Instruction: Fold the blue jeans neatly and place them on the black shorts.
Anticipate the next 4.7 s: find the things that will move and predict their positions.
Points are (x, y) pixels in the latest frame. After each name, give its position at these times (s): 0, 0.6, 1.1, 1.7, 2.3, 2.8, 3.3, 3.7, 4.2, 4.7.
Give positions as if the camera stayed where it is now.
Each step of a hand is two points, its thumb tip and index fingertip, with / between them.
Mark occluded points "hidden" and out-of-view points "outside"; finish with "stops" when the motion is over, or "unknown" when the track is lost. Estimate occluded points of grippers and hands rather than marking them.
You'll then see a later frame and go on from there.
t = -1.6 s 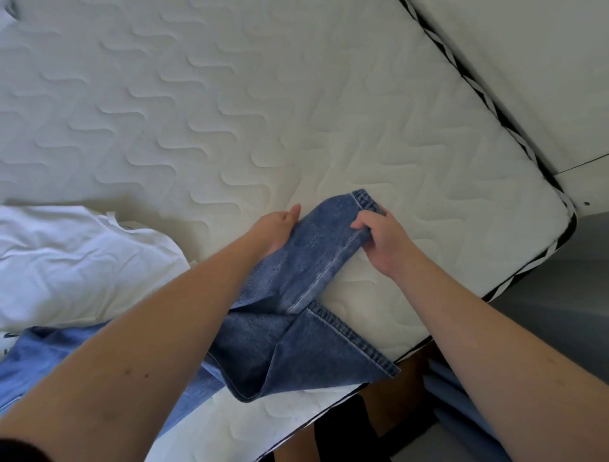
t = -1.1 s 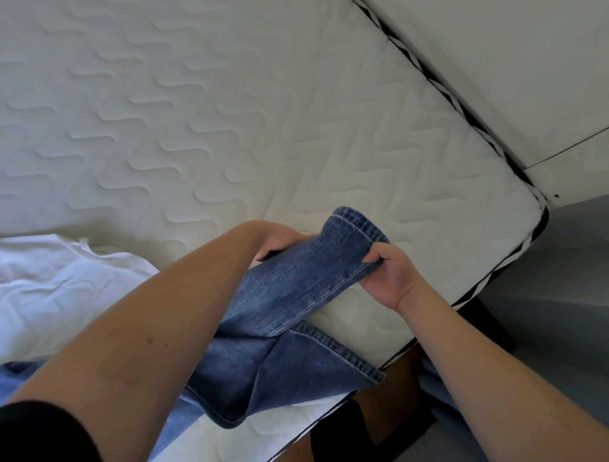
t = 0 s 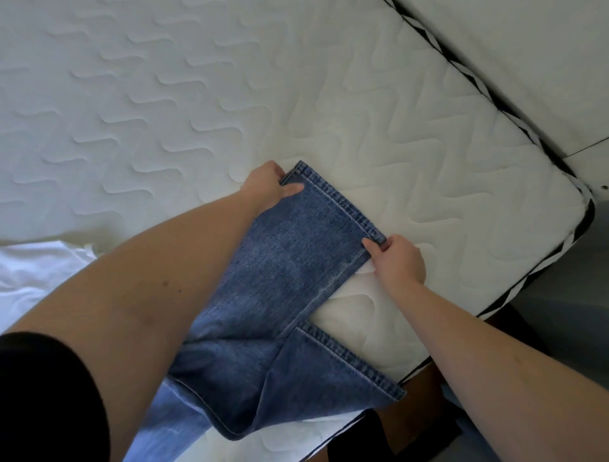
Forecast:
blue jeans: (224, 357) (228, 355) (166, 367) (138, 380) (213, 366) (239, 356) (233, 354) (255, 352) (209, 364) (209, 364)
left hand: (303, 187)/(282, 177) (276, 209)/(269, 189) (311, 371)/(296, 331) (216, 351)/(224, 337) (273, 201)/(266, 208) (299, 177)/(291, 178) (315, 167)/(304, 168) (318, 171)/(311, 162) (230, 204)/(231, 208) (77, 338)/(70, 321)
right hand: (365, 237)/(382, 254) (374, 246)/(383, 255) (326, 370)/(338, 360) (329, 380)/(345, 386) (367, 268)/(372, 272) (363, 235)/(377, 234) (366, 234)/(389, 227) (366, 226)/(392, 220) (314, 217)/(323, 202) (181, 299)/(184, 281)

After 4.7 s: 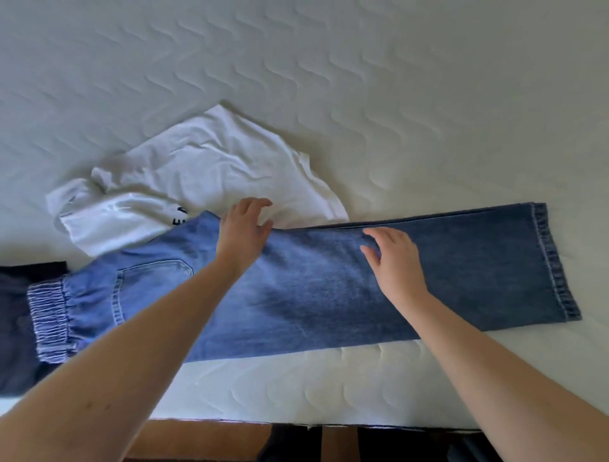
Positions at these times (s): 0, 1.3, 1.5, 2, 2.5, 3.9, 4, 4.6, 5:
blue jeans: (300, 291) (287, 304) (286, 306) (285, 305) (282, 305) (281, 303) (281, 300) (288, 300) (298, 295)
left hand: (267, 222)/(267, 206) (200, 230)/(192, 221) (206, 238)/(211, 220) (187, 255)/(203, 248) (218, 267)/(212, 254) (187, 243)/(191, 245) (187, 251)/(192, 251) (198, 309)/(202, 297) (231, 287)/(229, 258)
right hand: (364, 247)/(368, 233) (253, 239)/(259, 231) (253, 243)/(256, 222) (282, 261)/(262, 246) (275, 258)/(265, 250) (245, 257)/(239, 249) (247, 260)/(244, 256) (285, 284)/(275, 268) (304, 284)/(306, 254)

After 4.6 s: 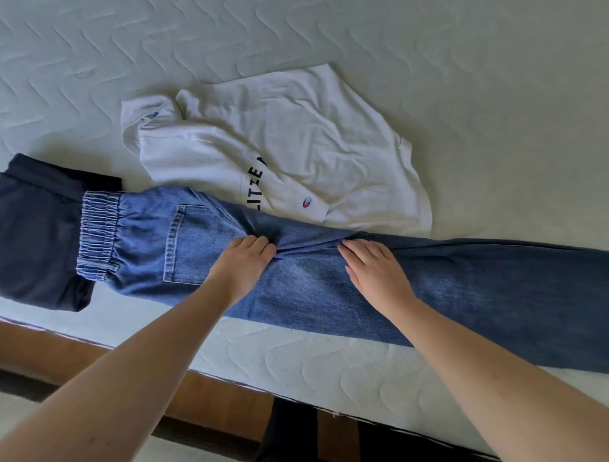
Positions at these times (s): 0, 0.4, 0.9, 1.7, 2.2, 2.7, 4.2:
blue jeans: (319, 284) (329, 282) (328, 283) (328, 283) (328, 283) (328, 283) (333, 291)
left hand: (255, 265)/(264, 255) (295, 253)/(303, 223) (294, 244)/(313, 214) (285, 259)/(284, 227) (294, 254)/(289, 229) (409, 258)/(401, 228) (417, 251)/(416, 235)
right hand: (351, 266)/(346, 246) (372, 271)/(382, 242) (405, 235)/(430, 209) (361, 250)/(375, 221) (435, 252)/(449, 227) (551, 286)/(585, 269) (573, 243)/(553, 205)

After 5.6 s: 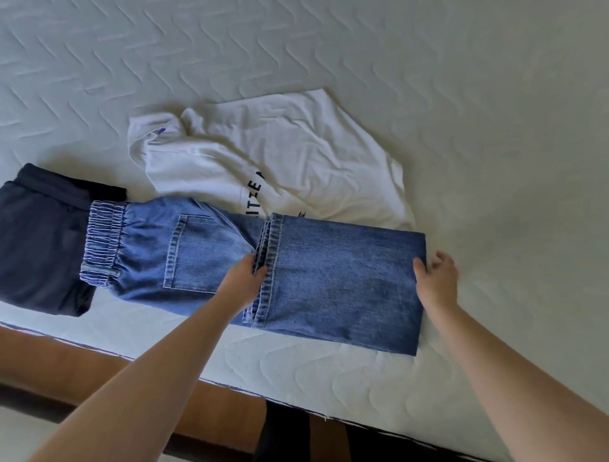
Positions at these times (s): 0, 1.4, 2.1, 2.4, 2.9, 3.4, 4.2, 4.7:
blue jeans: (271, 276) (258, 263) (268, 272) (276, 275) (239, 278) (192, 284) (196, 266) (198, 266)
left hand: (263, 266)/(259, 265) (292, 320)/(289, 288) (268, 271)/(257, 234) (269, 270)/(262, 237) (256, 246)/(261, 235) (69, 180)/(128, 199) (92, 235)/(86, 239) (119, 225)/(112, 225)
right hand: (414, 259)/(427, 260) (383, 320)/(424, 286) (415, 285)/(409, 287) (411, 295)/(402, 300) (256, 225)/(247, 238) (75, 199)/(92, 215) (228, 239)/(244, 242) (217, 236)/(241, 239)

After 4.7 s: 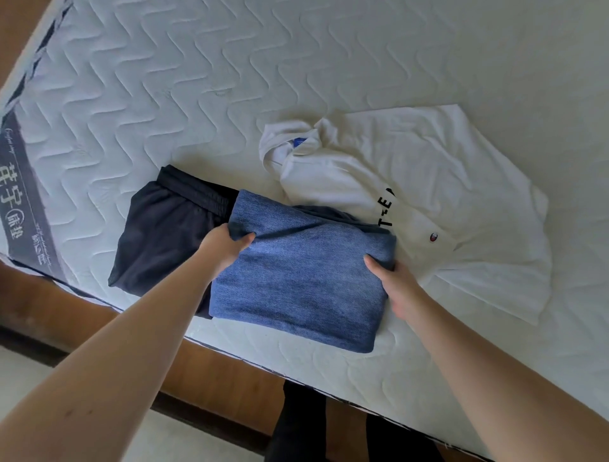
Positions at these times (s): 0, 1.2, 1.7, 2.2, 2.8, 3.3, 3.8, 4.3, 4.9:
blue jeans: (304, 274) (376, 226) (378, 249) (361, 292) (360, 290) (356, 298) stops
left hand: (255, 233)/(241, 231) (297, 197)/(301, 173) (283, 249)/(294, 205) (286, 293)/(292, 299) (294, 295)/(274, 276) (332, 298)/(325, 255) (332, 294)/(328, 256) (333, 288)/(332, 253) (196, 280)/(183, 253)
right hand: (360, 255)/(366, 256) (481, 225)/(481, 201) (458, 292)/(465, 279) (442, 346)/(431, 325) (403, 333)/(426, 308) (363, 290)/(374, 258) (363, 287)/(375, 255) (377, 287)/(381, 256) (253, 233)/(254, 205)

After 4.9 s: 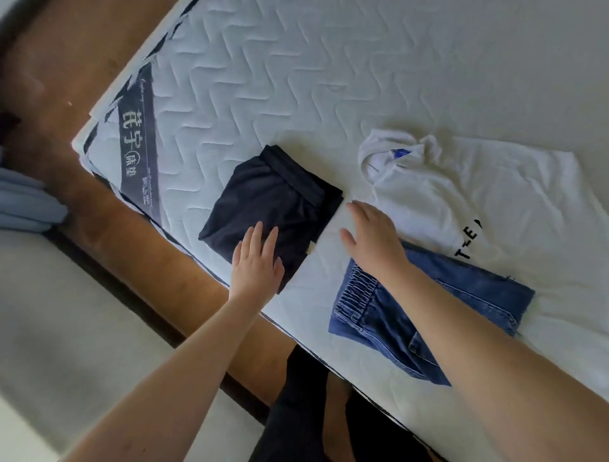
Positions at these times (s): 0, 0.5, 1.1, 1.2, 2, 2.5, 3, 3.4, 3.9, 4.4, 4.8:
blue jeans: (419, 319) (419, 319) (419, 319) (419, 319) (419, 319) (419, 319) (359, 266) (361, 271) (304, 266) (261, 271) (221, 267)
folded black shorts: (271, 210) (261, 219) (263, 216) (269, 213) (441, 306) (437, 311) (437, 312) (444, 319) (420, 331) (404, 353) (387, 354)
left hand: (278, 255)/(272, 228) (228, 246)/(204, 246) (235, 235)/(223, 228) (235, 230)/(224, 223) (393, 271)/(387, 252) (386, 281)/(365, 250) (388, 284)/(363, 278) (388, 289)/(372, 270) (332, 299)/(318, 260) (289, 315)/(280, 260) (251, 311)/(239, 251)
right hand: (344, 227)/(349, 202) (296, 189)/(308, 169) (296, 196)/(310, 182) (308, 197)/(324, 181) (479, 329)/(505, 322) (481, 324)/(498, 334) (482, 327)/(489, 324) (488, 333)/(500, 327) (496, 349)/(510, 326) (505, 379)/(517, 335) (499, 379)/(505, 320)

